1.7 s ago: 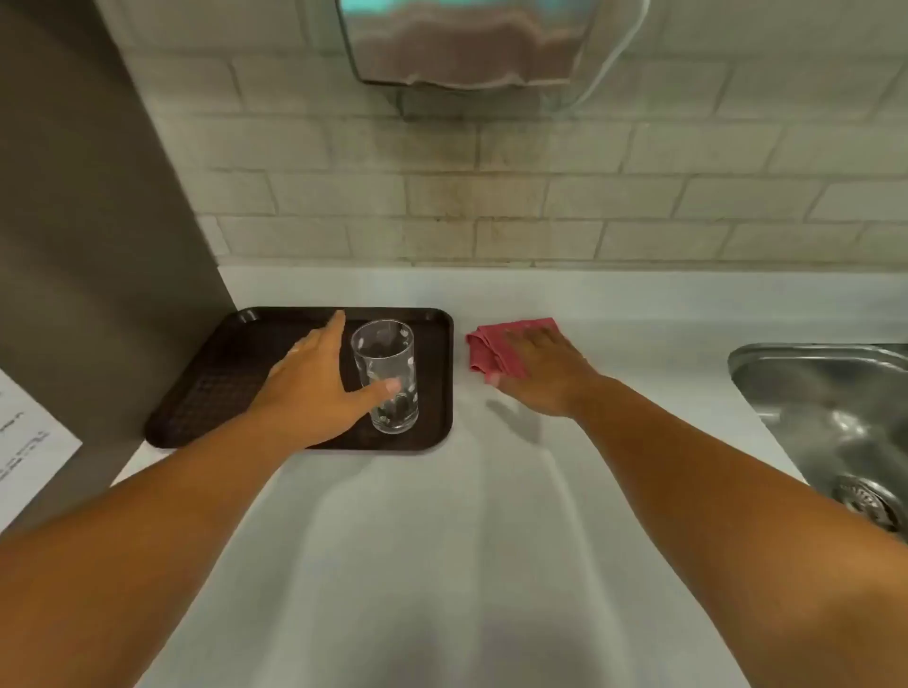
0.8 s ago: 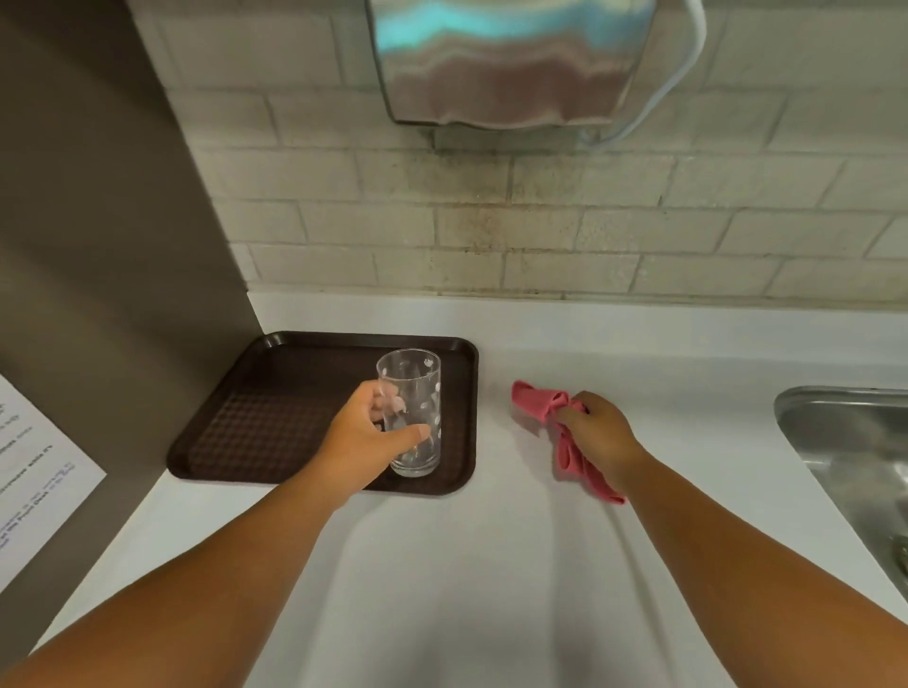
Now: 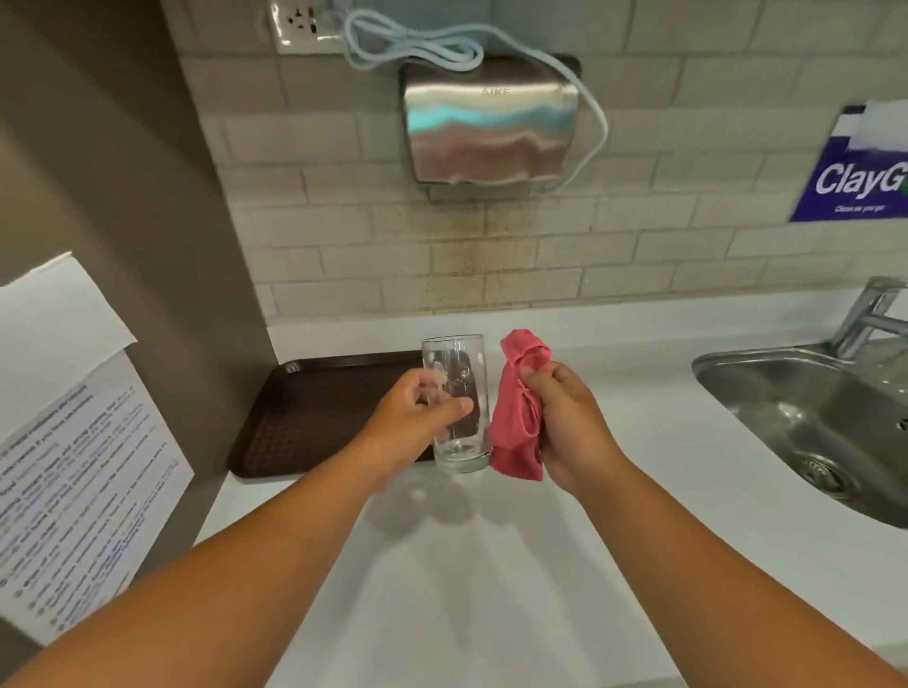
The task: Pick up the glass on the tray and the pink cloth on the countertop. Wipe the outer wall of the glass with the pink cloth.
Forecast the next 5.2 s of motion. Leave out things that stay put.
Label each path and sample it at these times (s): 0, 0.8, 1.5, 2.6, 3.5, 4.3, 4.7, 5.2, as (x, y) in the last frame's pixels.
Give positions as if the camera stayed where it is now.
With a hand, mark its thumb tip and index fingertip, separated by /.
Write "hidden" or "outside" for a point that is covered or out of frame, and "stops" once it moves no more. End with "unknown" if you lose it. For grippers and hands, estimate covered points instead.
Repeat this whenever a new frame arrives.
clear drinking glass: (458, 403) (503, 384) (497, 342) (490, 340) (538, 408) (557, 392) (529, 329) (558, 372)
pink cloth: (519, 406) (528, 374) (522, 380) (514, 377) (535, 362) (577, 349) (567, 403) (586, 349)
left hand: (471, 405)/(453, 385) (525, 365)/(515, 356) (509, 348)/(514, 348) (506, 344)/(511, 342) (538, 380)/(537, 377) (538, 375)/(554, 371) (523, 339)/(532, 344) (544, 349)/(564, 358)
right hand: (521, 371)/(513, 375) (524, 342)/(555, 281) (516, 353)/(528, 294) (492, 347)/(519, 282) (535, 296)/(532, 271) (592, 276)/(537, 295) (553, 351)/(581, 285) (604, 264)/(553, 277)

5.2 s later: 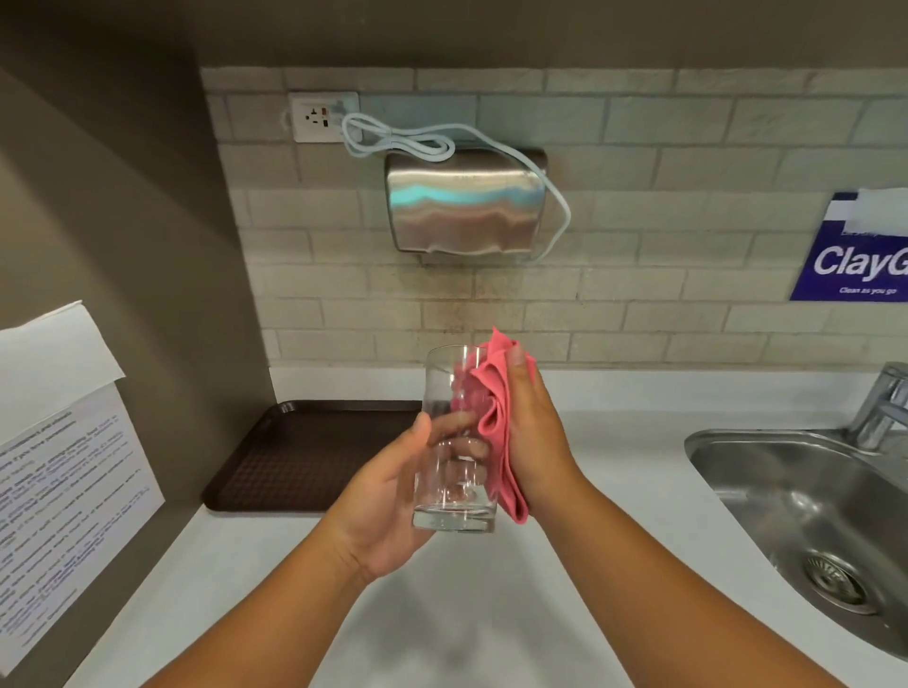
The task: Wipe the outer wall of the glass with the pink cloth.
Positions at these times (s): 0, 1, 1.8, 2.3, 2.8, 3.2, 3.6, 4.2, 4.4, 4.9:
clear drinking glass: (458, 440) (456, 428) (471, 414) (445, 394) (433, 382) (459, 423) (435, 400) (482, 413) (481, 405) (459, 408)
pink cloth: (497, 418) (481, 389) (498, 382) (461, 412) (461, 420) (483, 396) (466, 407) (506, 378) (499, 371) (472, 381)
left hand: (442, 417)/(481, 425) (388, 408)/(444, 415) (422, 402)/(466, 407) (407, 395)/(466, 397) (388, 384)/(443, 389) (415, 413)/(477, 423) (414, 399)/(469, 409) (418, 401)/(471, 402) (429, 364)/(477, 373) (440, 382)/(472, 376)
right hand: (512, 341)/(473, 349) (495, 314)/(470, 339) (513, 308)/(490, 301) (434, 385)/(485, 312) (465, 374)/(458, 339) (499, 336)/(497, 313) (435, 409)/(483, 332) (522, 302)/(484, 339) (518, 289)/(478, 330) (466, 343)/(482, 292)

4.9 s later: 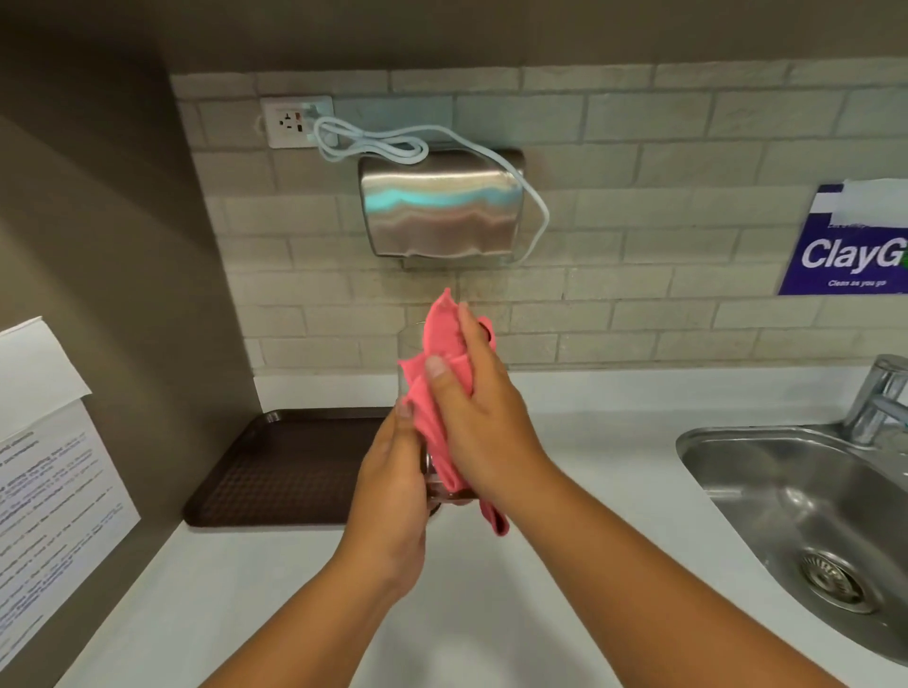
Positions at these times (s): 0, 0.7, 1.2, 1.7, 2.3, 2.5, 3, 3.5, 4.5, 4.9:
clear drinking glass: (428, 418) (438, 421) (433, 404) (458, 414) (415, 390) (455, 404) (419, 386) (450, 416) (447, 399) (443, 419)
pink cloth: (440, 390) (451, 395) (449, 420) (479, 374) (416, 419) (479, 384) (430, 433) (477, 390) (482, 432) (461, 402)
left hand: (407, 392)/(444, 384) (403, 398)/(463, 404) (396, 391)/(466, 404) (414, 393)/(459, 404) (406, 377)/(452, 374) (426, 382)/(479, 387) (394, 371)/(459, 387) (417, 380)/(468, 414) (396, 374)/(454, 380) (399, 382)/(459, 392)
right hand: (431, 351)/(450, 297) (460, 335)/(477, 301) (435, 400)/(468, 331) (477, 300)/(468, 356) (408, 398)/(433, 329) (492, 309)/(469, 298) (432, 385)/(455, 329) (493, 305)/(447, 340) (491, 354)/(439, 381) (444, 345)/(467, 312)

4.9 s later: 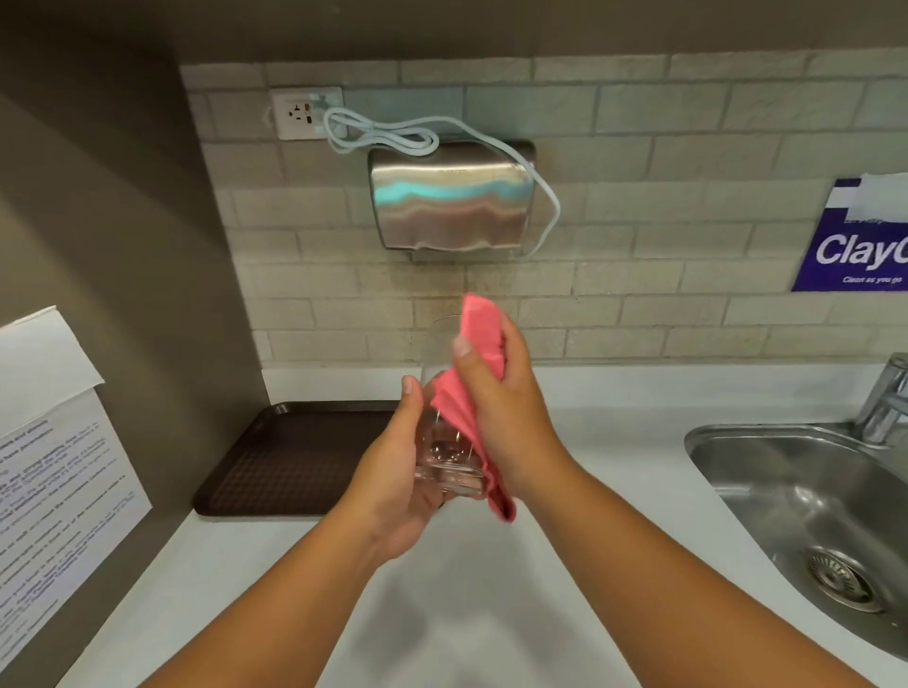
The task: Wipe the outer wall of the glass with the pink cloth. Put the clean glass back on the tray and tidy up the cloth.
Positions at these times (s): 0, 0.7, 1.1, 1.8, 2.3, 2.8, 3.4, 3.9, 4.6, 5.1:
clear drinking glass: (454, 411) (457, 383) (463, 387) (484, 402) (506, 391) (490, 392) (485, 408) (422, 424) (413, 448) (441, 437)
pink cloth: (472, 394) (476, 412) (483, 409) (503, 408) (520, 383) (503, 404) (501, 439) (552, 486) (568, 493) (535, 485)
left hand: (410, 374)/(469, 385) (429, 355)/(482, 379) (453, 367)/(443, 340) (444, 374)/(497, 410) (485, 404)/(501, 377) (467, 380)/(491, 388) (460, 402)/(491, 398) (430, 447)/(420, 423) (425, 494)/(391, 459) (544, 532)/(526, 516)
right hand: (456, 338)/(479, 304) (502, 329)/(462, 330) (484, 354)/(482, 327) (489, 345)/(492, 343) (518, 308)/(492, 329) (494, 328)/(472, 349) (509, 360)/(459, 393) (556, 406)/(535, 432) (580, 420)/(557, 460) (562, 406)/(530, 443)

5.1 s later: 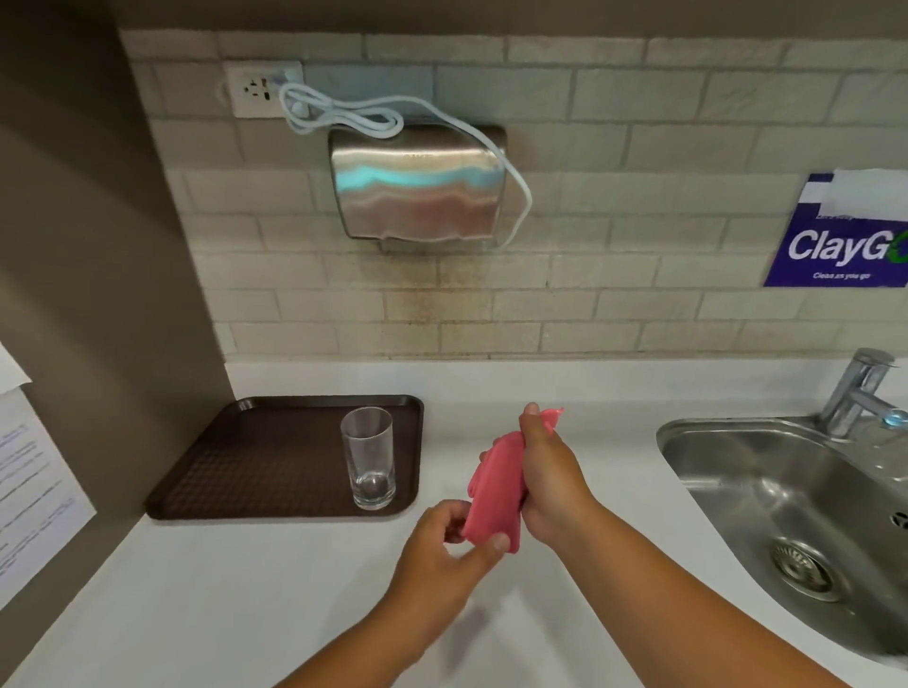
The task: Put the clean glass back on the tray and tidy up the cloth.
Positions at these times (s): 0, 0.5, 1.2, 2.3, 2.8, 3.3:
pink cloth: (499, 487) (488, 478) (472, 444) (490, 460) (512, 453) (510, 419)
left hand: (506, 537)/(490, 520) (466, 489)/(460, 499) (416, 380)/(427, 380) (460, 396)/(424, 346) (476, 437)/(490, 411) (463, 381)/(476, 382)
right hand: (529, 405)/(497, 443) (520, 410)/(508, 431) (509, 419)/(513, 426) (510, 434)/(501, 403) (528, 414)/(524, 410) (532, 394)/(528, 374)

